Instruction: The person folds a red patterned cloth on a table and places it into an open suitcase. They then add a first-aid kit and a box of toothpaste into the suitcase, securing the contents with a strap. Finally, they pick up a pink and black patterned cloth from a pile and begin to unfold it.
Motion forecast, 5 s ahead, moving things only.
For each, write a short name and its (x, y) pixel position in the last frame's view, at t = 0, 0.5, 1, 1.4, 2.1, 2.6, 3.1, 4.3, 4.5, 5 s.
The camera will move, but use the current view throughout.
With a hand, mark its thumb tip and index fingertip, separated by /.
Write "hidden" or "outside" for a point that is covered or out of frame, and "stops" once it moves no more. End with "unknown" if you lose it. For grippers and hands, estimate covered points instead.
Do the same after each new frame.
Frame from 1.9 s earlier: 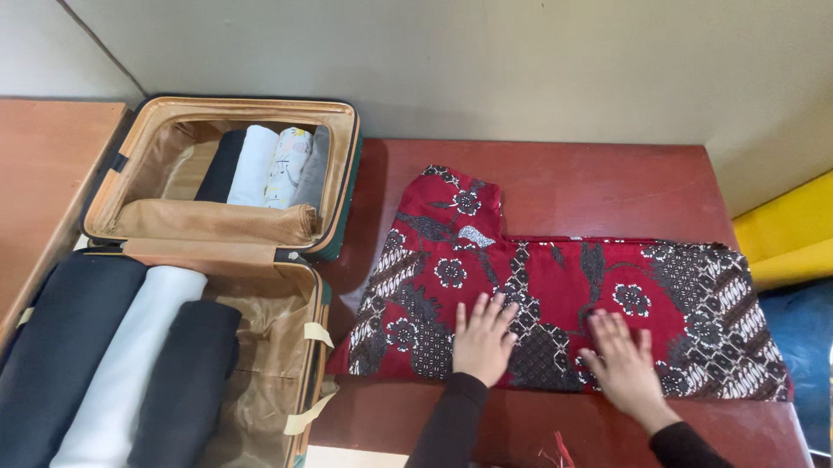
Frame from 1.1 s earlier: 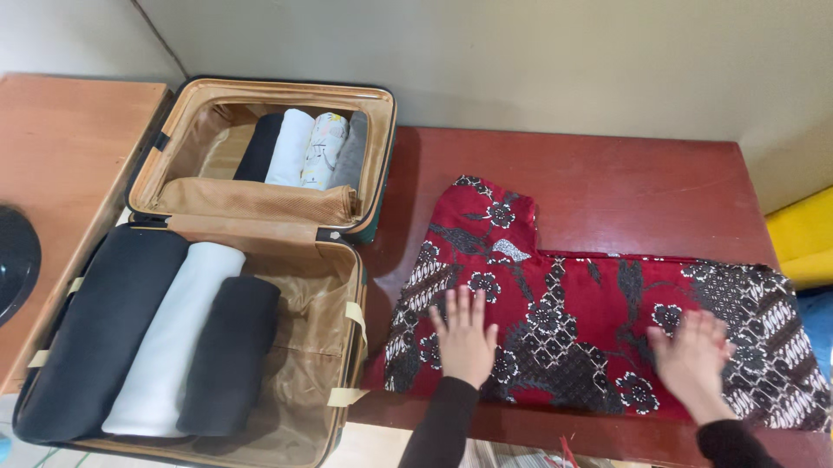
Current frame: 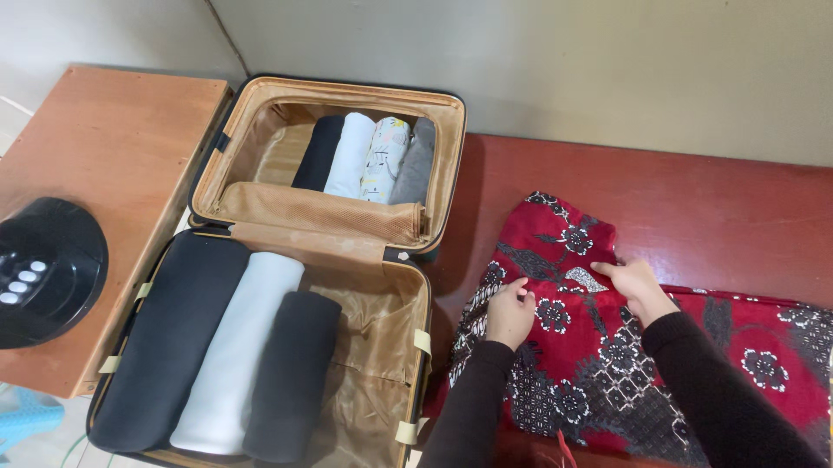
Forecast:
red patterned batik cloth: (631, 358) (653, 364) (672, 366) (671, 366) (667, 363) (668, 360) (668, 360) (700, 351) (694, 349) (679, 351)
left hand: (530, 294)/(525, 279) (478, 271)/(513, 284) (483, 272)/(495, 275) (505, 286)/(503, 284) (511, 301)/(491, 270) (511, 298)/(495, 265) (554, 329)/(546, 292) (526, 364)/(479, 331) (518, 379)/(476, 351) (521, 393)/(484, 344)
right hand: (594, 265)/(601, 259) (617, 341)/(604, 325) (600, 343)/(600, 325) (602, 329)/(602, 317) (600, 322)/(611, 295) (558, 327)/(586, 285) (582, 347)/(602, 306) (694, 369)/(722, 331) (691, 356)/(723, 319) (517, 464)/(536, 391)

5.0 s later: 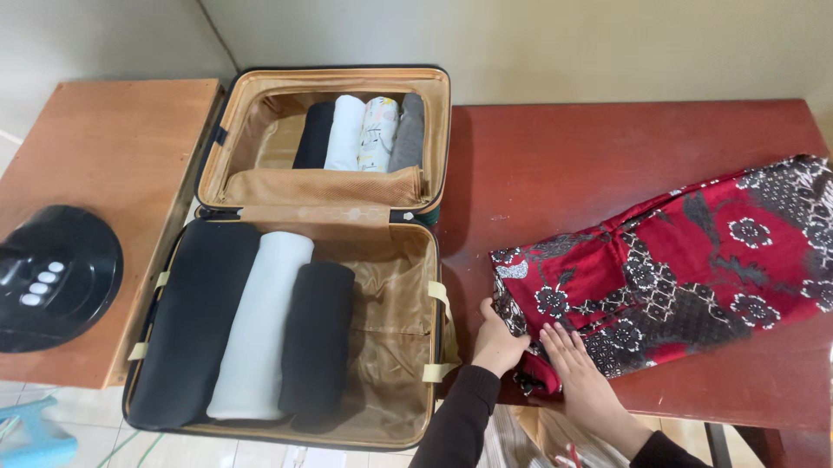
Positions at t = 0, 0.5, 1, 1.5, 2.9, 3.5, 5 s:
red patterned batik cloth: (664, 276) (705, 269) (706, 274) (710, 271) (692, 257) (696, 251) (686, 245)
left hand: (527, 336)/(487, 298) (517, 277)/(520, 273) (518, 285)/(534, 279) (560, 265)/(541, 264) (581, 259)/(569, 256) (601, 295)/(607, 258) (615, 272)/(586, 271)
right hand: (531, 402)/(541, 331) (585, 377)/(586, 363) (636, 372)/(628, 356) (689, 368)/(691, 360) (695, 355)/(716, 346) (633, 358)/(655, 317) (666, 344)/(669, 308)

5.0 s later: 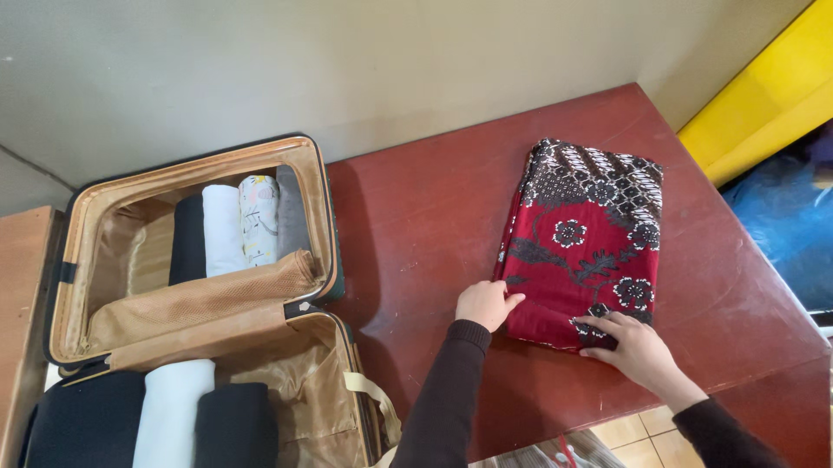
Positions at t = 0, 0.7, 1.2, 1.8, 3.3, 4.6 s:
red patterned batik cloth: (581, 250) (569, 255) (548, 264) (536, 263) (541, 256) (533, 248)
left hand: (523, 295)/(499, 298) (548, 323)/(522, 310) (522, 336)/(507, 315) (518, 318)/(501, 304) (508, 289)/(489, 293) (506, 279)/(483, 263)
right hand: (586, 355)/(580, 317) (592, 360)/(598, 312) (585, 342)/(586, 308) (581, 344)/(573, 299) (555, 323)/(544, 277) (538, 309)/(523, 264)

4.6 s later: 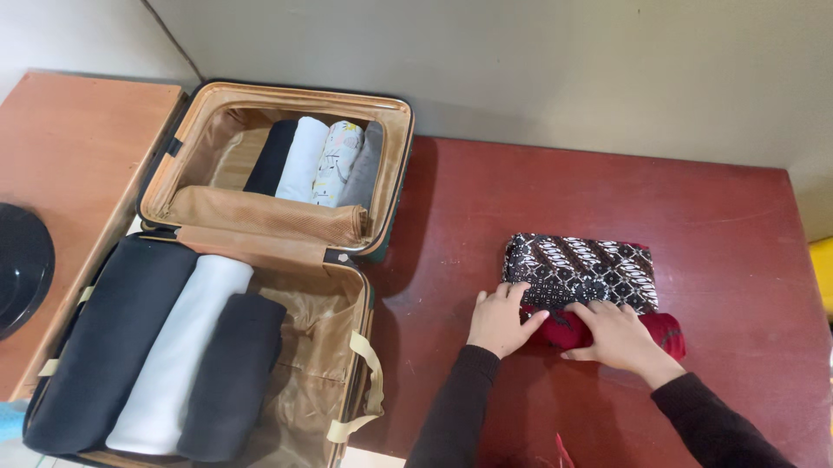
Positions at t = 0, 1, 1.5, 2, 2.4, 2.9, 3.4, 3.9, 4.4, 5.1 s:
red patterned batik cloth: (586, 296) (593, 297) (592, 290) (583, 307) (549, 324) (488, 294) (365, 320) (336, 276) (259, 227) (198, 169)
tan mesh suitcase divider flap: (268, 217) (268, 217) (268, 217) (268, 217) (268, 217) (268, 217) (268, 217) (268, 217) (268, 217) (323, 223)
left hand: (544, 316)/(527, 290) (538, 296)/(513, 272) (529, 278)/(509, 271) (529, 298)/(496, 285) (577, 355)/(545, 323) (510, 331)/(481, 302) (321, 239)/(328, 231) (319, 300)/(332, 284) (253, 302)/(243, 246) (185, 208)/(203, 175)
right hand: (566, 358)/(568, 308) (568, 315)/(579, 301) (584, 330)/(585, 277) (578, 328)/(590, 293) (553, 304)/(539, 323) (516, 334)/(503, 313) (391, 385)/(395, 344) (356, 308)/(354, 312) (282, 245)/(282, 253) (330, 226)/(335, 189)

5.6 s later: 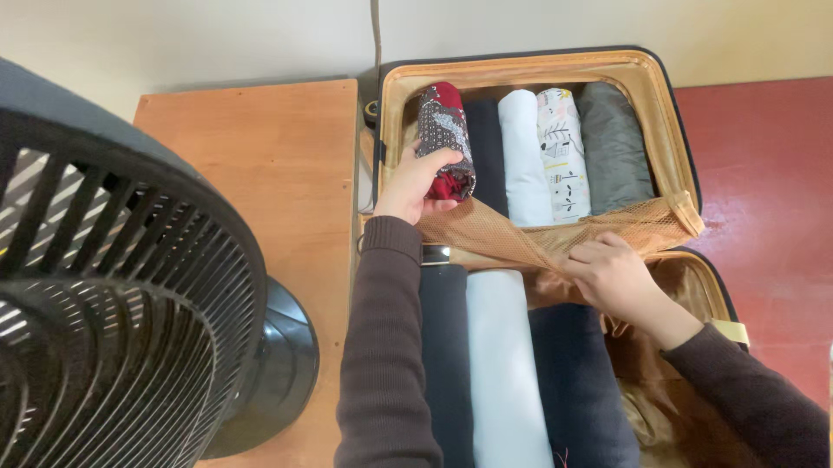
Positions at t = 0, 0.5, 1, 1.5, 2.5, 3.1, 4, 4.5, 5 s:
red patterned batik cloth: (444, 140) (450, 141) (452, 137) (444, 144) (442, 148) (446, 121) stops
tan mesh suitcase divider flap: (553, 243) (548, 233) (550, 275) (554, 275) (563, 252) (537, 173) (525, 182) stops
left hand: (458, 156)/(430, 139) (462, 155)/(441, 140) (462, 147)/(444, 134) (469, 211)/(427, 158) (463, 168)/(446, 165) (445, 181)/(384, 155) (563, 259)/(524, 221) outside outside
right hand: (573, 276)/(559, 264) (538, 234)/(543, 203) (580, 342)/(538, 338) (573, 340)/(546, 340) (614, 279)/(586, 272) (598, 236)/(609, 204) (636, 295)/(653, 244) (805, 397)/outside outside

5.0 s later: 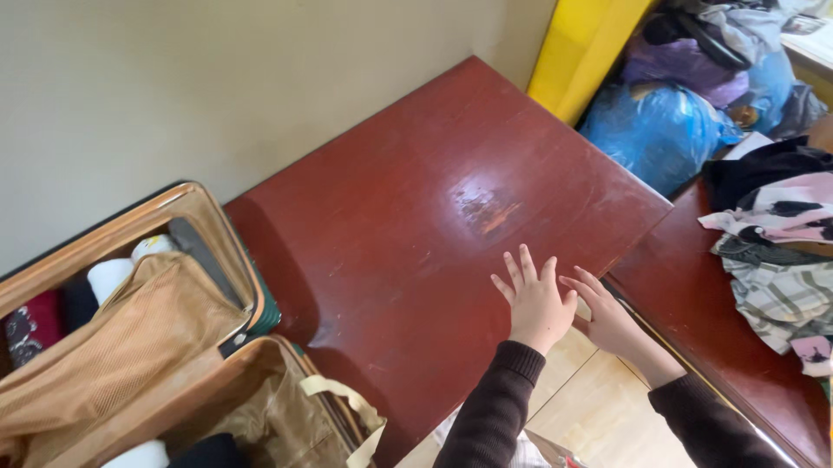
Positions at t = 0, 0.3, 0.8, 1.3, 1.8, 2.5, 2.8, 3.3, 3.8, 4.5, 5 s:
left hand: (571, 293)/(549, 258) (604, 283)/(586, 249) (653, 288)/(639, 260) (708, 283)/(703, 255) (786, 317)/(793, 283) outside (758, 464)/outside (817, 463)/(823, 449) outside outside outside
right hand: (565, 319)/(562, 279) (602, 298)/(608, 265) (687, 292)/(700, 267) (709, 298)/(725, 273) outside outside outside outside outside outside outside

